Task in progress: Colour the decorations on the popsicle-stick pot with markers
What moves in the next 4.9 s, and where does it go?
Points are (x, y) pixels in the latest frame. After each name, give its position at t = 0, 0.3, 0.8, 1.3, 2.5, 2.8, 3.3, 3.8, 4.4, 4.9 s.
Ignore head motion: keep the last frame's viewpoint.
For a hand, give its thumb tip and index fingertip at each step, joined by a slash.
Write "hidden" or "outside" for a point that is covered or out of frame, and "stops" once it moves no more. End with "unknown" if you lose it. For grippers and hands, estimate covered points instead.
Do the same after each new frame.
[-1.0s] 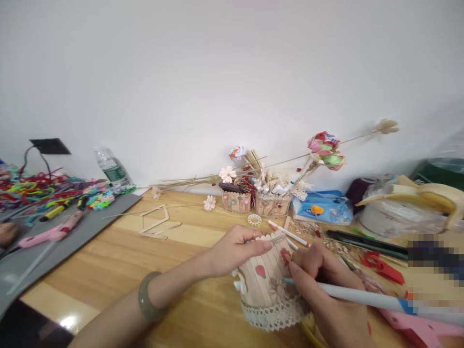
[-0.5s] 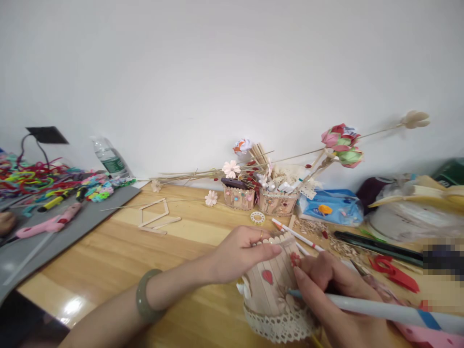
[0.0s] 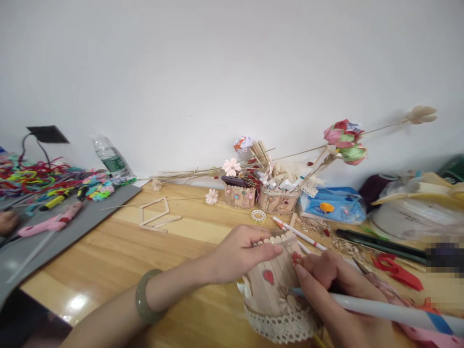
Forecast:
white marker with blue tip and band: (381, 310) (382, 312) (384, 313) (392, 317) (390, 326) (393, 324) (395, 334) (396, 332) (406, 335) (405, 333)
left hand: (284, 247)/(262, 260) (285, 247)/(263, 259) (285, 248)/(265, 263) (287, 250)/(273, 268) (285, 251)/(268, 267) stops
right hand: (297, 266)/(325, 303) (297, 267)/(325, 304) (299, 266)/(325, 303) (304, 270)/(328, 306) (307, 269)/(341, 315) (307, 268)/(344, 316) (307, 270)/(342, 318) (306, 266)/(338, 312) (308, 270)/(344, 317) (307, 269)/(342, 313)

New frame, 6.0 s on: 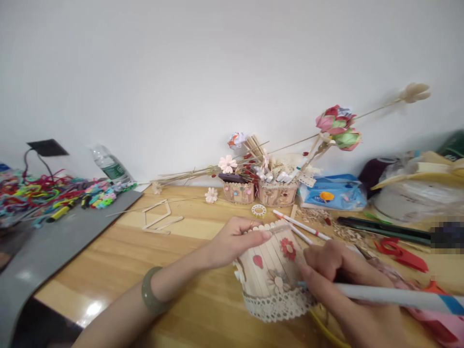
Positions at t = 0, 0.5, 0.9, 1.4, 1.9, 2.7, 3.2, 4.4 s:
white marker with blue tip and band: (384, 295) (374, 303) (376, 303) (377, 302) (377, 301) (374, 304) (372, 301) (374, 310)
right hand: (296, 260)/(329, 290) (289, 262)/(320, 298) (295, 262)/(314, 295) (296, 263)/(319, 298) (296, 259)/(324, 296) (291, 265)/(310, 294) (292, 260)/(319, 295) (292, 260)/(321, 293)

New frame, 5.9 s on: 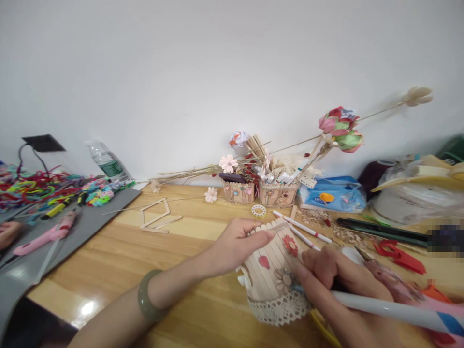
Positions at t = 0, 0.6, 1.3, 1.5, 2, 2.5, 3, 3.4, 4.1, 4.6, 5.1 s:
popsicle-stick pot with lace trim: (273, 272) (282, 270) (277, 264) (277, 265) (275, 264) (275, 264) (275, 264) (273, 263) stops
white marker with blue tip and band: (384, 308) (409, 281) (388, 314) (387, 309) (382, 306) (380, 307) (377, 308) (374, 308) (371, 302) (372, 301) (369, 304)
left hand: (274, 233)/(264, 251) (277, 230)/(268, 250) (271, 225)/(264, 248) (271, 224)/(264, 246) (271, 225)/(263, 246) (270, 225)/(263, 246) (268, 224)/(260, 244) (265, 223)/(258, 242) (264, 224)/(255, 244) stops
right hand: (296, 266)/(323, 297) (333, 243)/(356, 273) (302, 259)/(335, 292) (303, 261)/(333, 293) (300, 258)/(324, 285) (305, 259)/(331, 292) (297, 263)/(321, 287) (296, 259)/(319, 282) (298, 257)/(318, 281) (297, 262)/(317, 286) (295, 258)/(321, 285)

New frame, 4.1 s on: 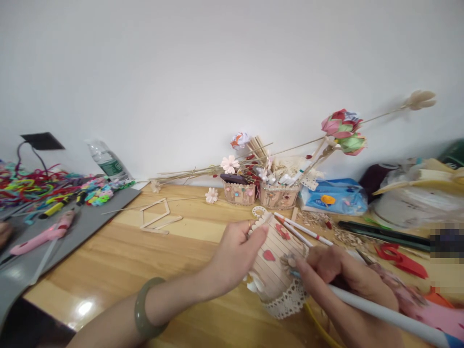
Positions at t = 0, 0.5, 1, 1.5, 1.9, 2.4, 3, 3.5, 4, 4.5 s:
popsicle-stick pot with lace trim: (275, 266) (275, 265) (274, 265) (275, 265) (276, 266) (277, 267) (277, 267) (284, 297) stops
white marker with blue tip and band: (377, 308) (379, 308) (376, 311) (375, 312) (376, 312) (380, 314) (379, 321) (384, 288) (379, 331) (379, 330)
left hand: (266, 226)/(257, 246) (266, 225)/(256, 246) (266, 224)/(256, 245) (265, 225)/(256, 247) (266, 226)/(257, 248) (267, 227)/(256, 248) (268, 228)/(257, 249) (286, 253)/(267, 267) stops
right hand: (301, 261)/(323, 286) (300, 266)/(322, 291) (299, 261)/(326, 290) (297, 262)/(322, 288) (297, 262)/(324, 290) (297, 260)/(323, 288) (297, 266)/(316, 293) (299, 262)/(333, 287) (298, 274)/(326, 315) (296, 274)/(325, 316)

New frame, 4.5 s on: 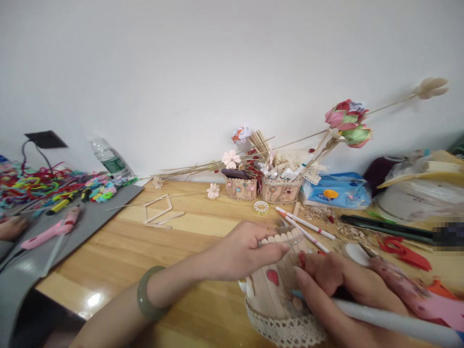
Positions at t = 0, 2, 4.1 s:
popsicle-stick pot with lace trim: (283, 288) (281, 239) (268, 267)
white marker with blue tip and band: (381, 319) (405, 304) (375, 311)
left hand: (287, 247)/(268, 259) (265, 227)/(271, 232) (276, 284)/(289, 273)
right hand: (297, 265)/(327, 306) (326, 252)/(351, 277) (300, 272)/(325, 303)

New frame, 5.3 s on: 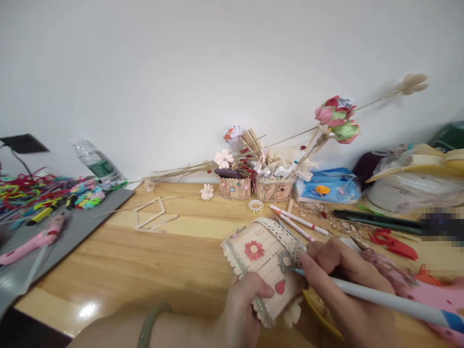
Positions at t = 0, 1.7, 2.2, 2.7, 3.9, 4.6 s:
popsicle-stick pot with lace trim: hidden (272, 275) (273, 276) hidden (239, 213) (251, 226)
white marker with blue tip and band: (381, 299) (388, 298) (393, 295) (396, 295) (408, 252) (407, 268)
right hand: (299, 253)/(330, 285) (302, 254)/(332, 287) (305, 251)/(332, 286) (310, 247)/(339, 282) (332, 218)/(351, 250) (358, 228)/(348, 243)

